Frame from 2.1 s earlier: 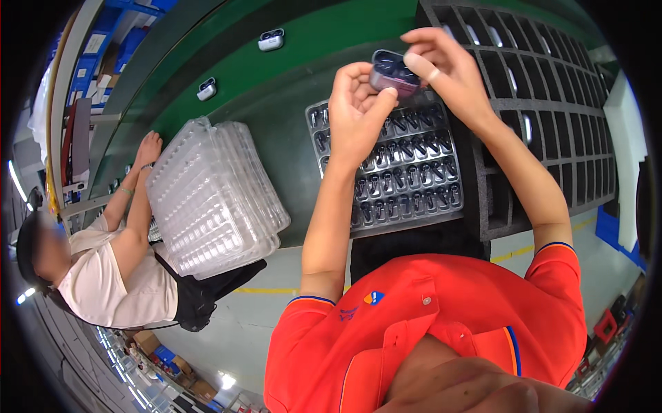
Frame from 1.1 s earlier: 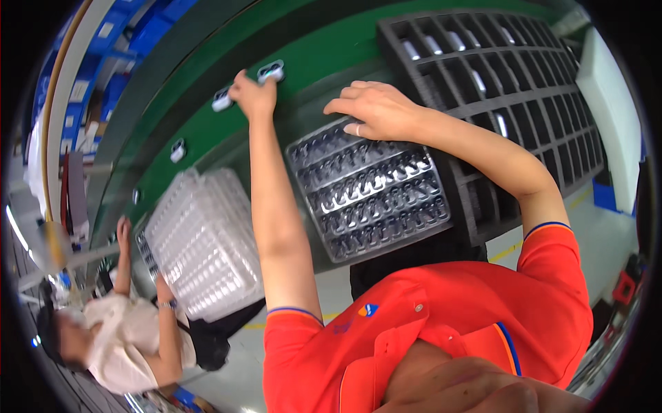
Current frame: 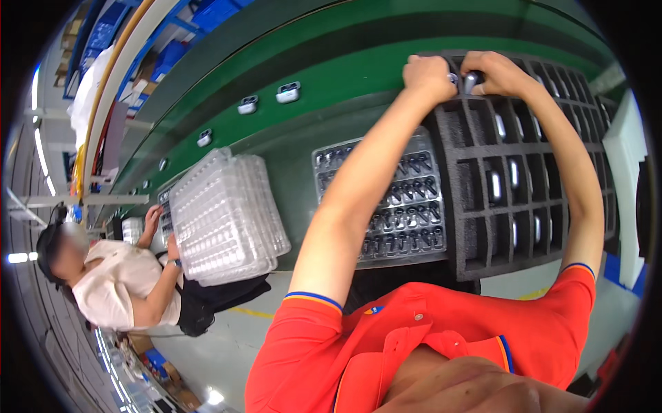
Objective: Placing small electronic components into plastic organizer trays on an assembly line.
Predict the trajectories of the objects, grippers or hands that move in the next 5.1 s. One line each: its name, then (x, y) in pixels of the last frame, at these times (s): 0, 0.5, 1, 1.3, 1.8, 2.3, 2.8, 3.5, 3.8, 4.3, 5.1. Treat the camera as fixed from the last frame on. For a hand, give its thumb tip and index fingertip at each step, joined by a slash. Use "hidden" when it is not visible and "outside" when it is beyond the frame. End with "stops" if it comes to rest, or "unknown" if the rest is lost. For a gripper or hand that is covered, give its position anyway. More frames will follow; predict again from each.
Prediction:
silver-purple earbud charging case: (472, 81) (466, 73) (383, 169) (357, 169) (348, 139) (348, 80) (264, 108) stops
silver-purple earbud charging case: (452, 78) (411, 110) (390, 205) (384, 205) (371, 172) (357, 108) (322, 101) (391, 110) (393, 107) (392, 102) (333, 80)
left hand: (448, 87)/(437, 76) (401, 105)/(419, 88) (388, 184)/(396, 165) (385, 181)/(383, 168) (366, 148)/(363, 137) (354, 90)/(353, 87) (326, 89)/(324, 92) (387, 92)/(392, 91) (386, 90)/(389, 86) (375, 82)/(387, 82) (332, 83)/(331, 75)
right hand: (479, 92)/(468, 73) (470, 54)/(475, 72) (402, 146)/(421, 148) (384, 155)/(388, 139) (382, 132)/(378, 123) (373, 66)/(378, 63) (379, 147)/(381, 140) (387, 111)/(394, 102) (381, 89)/(388, 83) (382, 95)/(390, 88) (386, 146)/(389, 141)

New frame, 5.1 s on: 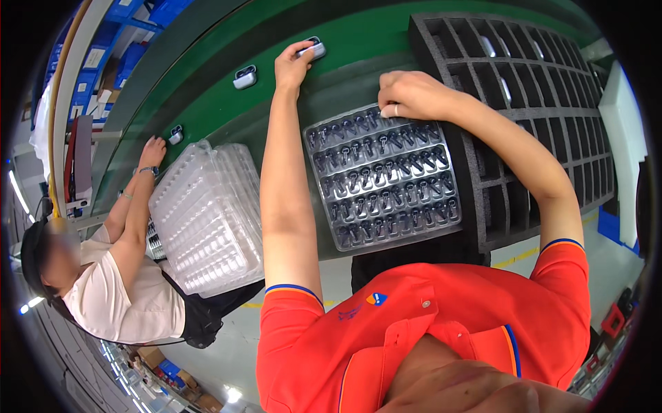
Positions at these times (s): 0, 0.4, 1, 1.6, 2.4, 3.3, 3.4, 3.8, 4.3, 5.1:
silver-purple earbud charging case: (311, 49) (286, 57) (256, 72) stops
silver-purple earbud charging case: (505, 89) (505, 89) (527, 96) (533, 90) (441, 129) (378, 44) (375, 38) (320, 25) (265, 60) (265, 60)
silver-purple earbud charging case: hidden hidden hidden (533, 94) (477, 200) (387, 83) (378, 71) (334, 40) (346, 74) hidden
left hand: (314, 50)/(312, 43) (304, 46)/(287, 30) (505, 99)/(484, 82) (506, 93)/(489, 81) (428, 158)/(442, 143) (380, 78)/(390, 67) (370, 65)/(381, 57) (329, 33)/(334, 25) (332, 59)/(333, 49) (398, 92)/(409, 85)
right hand: (386, 113)/(388, 107) (373, 118)/(375, 106) (528, 92)/(520, 79) (532, 103)/(522, 83) (433, 104)/(432, 94) (372, 44)/(370, 35) (368, 26)/(368, 21) (406, 115)/(403, 108) (408, 115)/(403, 102) (411, 108)/(410, 100)

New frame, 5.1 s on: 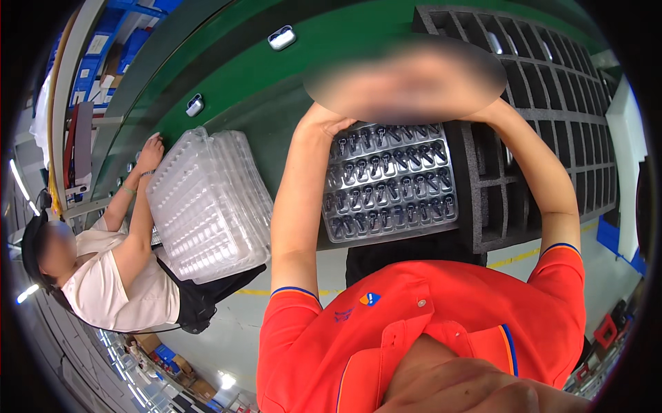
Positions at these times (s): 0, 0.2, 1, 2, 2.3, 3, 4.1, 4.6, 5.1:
silver-purple earbud charging case: hidden hidden (320, 28) (337, 26) stops
silver-purple earbud charging case: hidden hidden hidden hidden hidden (502, 45) (520, 41) (450, 109) (374, 78)
silver-purple earbud charging case: (494, 43) (494, 43) (494, 43) (494, 43) hidden hidden (459, 68) (430, 148) (359, 102)
left hand: (395, 86)/(407, 78) (391, 70)/(400, 65) (327, 31)/(317, 21) (400, 101)/(401, 86) (484, 37)/(478, 29) (489, 48)/(474, 36) (458, 58)/(479, 52) (448, 117)/(443, 108) (391, 96)/(371, 80)
right hand: (407, 102)/(406, 94) (400, 84)/(401, 74) (409, 92)/(414, 85) (514, 36)/(513, 30) (476, 38)/(483, 33) (510, 57)/(486, 36) (519, 26)/(510, 29) (449, 85)/(439, 81) (388, 83)/(381, 67)

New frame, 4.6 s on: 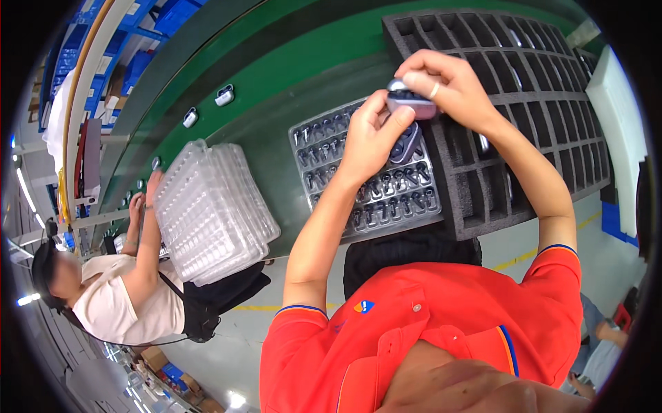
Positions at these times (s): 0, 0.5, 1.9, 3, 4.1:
silver-purple earbud charging case: (411, 101) (342, 83) (278, 61) (278, 61) hidden
silver-purple earbud charging case: (403, 142) (335, 108) (385, 144) (430, 207) hidden
left hand: (411, 109)/(409, 103) (361, 98)/(342, 87) (375, 119)/(373, 112) (425, 227)/(418, 192) (319, 98)/(313, 90)
right hand: (408, 80)/(402, 79) (355, 87)/(348, 74) (398, 152)/(375, 116) (437, 205)/(437, 194) (429, 267)/(425, 262)

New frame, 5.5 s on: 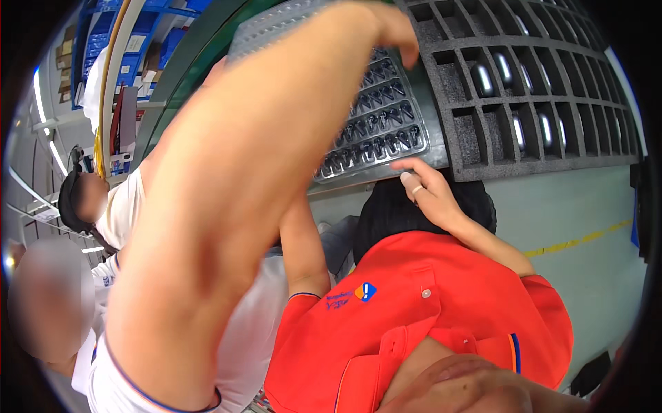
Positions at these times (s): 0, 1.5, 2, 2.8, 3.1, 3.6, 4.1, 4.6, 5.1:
silver-purple earbud charging case: hidden (398, 171) (468, 114) (433, 117) (287, 141) (409, 116) (389, 128) (79, 220) (162, 185)
empty clear plastic tray: (271, 29) outside outside outside (265, 43) (317, 103) stops
empty clear plastic tray: hidden outside outside outside outside (505, 3) outside (35, 142) hidden
empty clear plastic tray: hidden outside outside outside outside (505, 3) outside outside (393, 37)
left hand: (302, 104)/(300, 97) (420, 115)/(419, 111) (489, 100)/(477, 62) (462, 76)/(463, 71) (290, 98)/(299, 92) (433, 107)/(421, 79) (433, 112)/(428, 93) (72, 175)/(66, 176) outside
right hand: (401, 181)/(391, 167) outside outside (520, 44)/(512, 46) unknown

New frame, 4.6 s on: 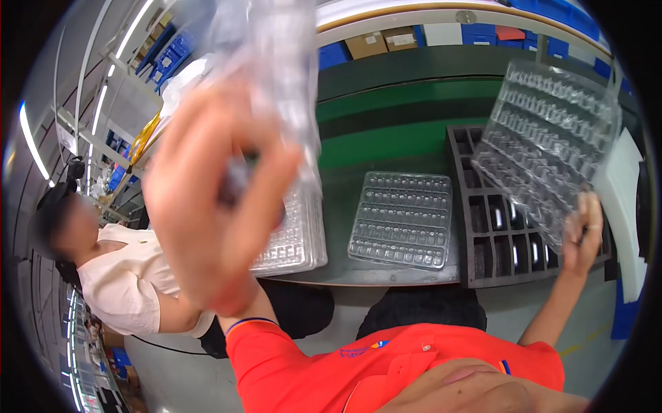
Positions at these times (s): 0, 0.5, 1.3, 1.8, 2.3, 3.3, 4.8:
silver-purple earbud charging case: (246, 186) (281, 219) (301, 236) (250, 205) (240, 59) (374, 261) (382, 141)
empty clear plastic tray: (401, 219) (401, 219) (401, 219) (401, 219) (401, 219) (414, 239) (417, 227)
empty clear plastic tray: (546, 145) (456, 182) (367, 186) (276, 93) hidden hidden hidden
left hand: (293, 146)/(271, 138) (331, 28)/(313, 18) (307, 201)/(304, 189) (237, 166)/(248, 158) (231, 27)/(241, 35) (384, 238)/(369, 221) (384, 154)/(377, 138)
right hand: (591, 205)/(585, 194) (517, 197)/(507, 197) (443, 201)/(443, 203) (440, 222)/(439, 220) (452, 208)/(441, 209) (381, 199)/(376, 200) (505, 142)/(501, 140)

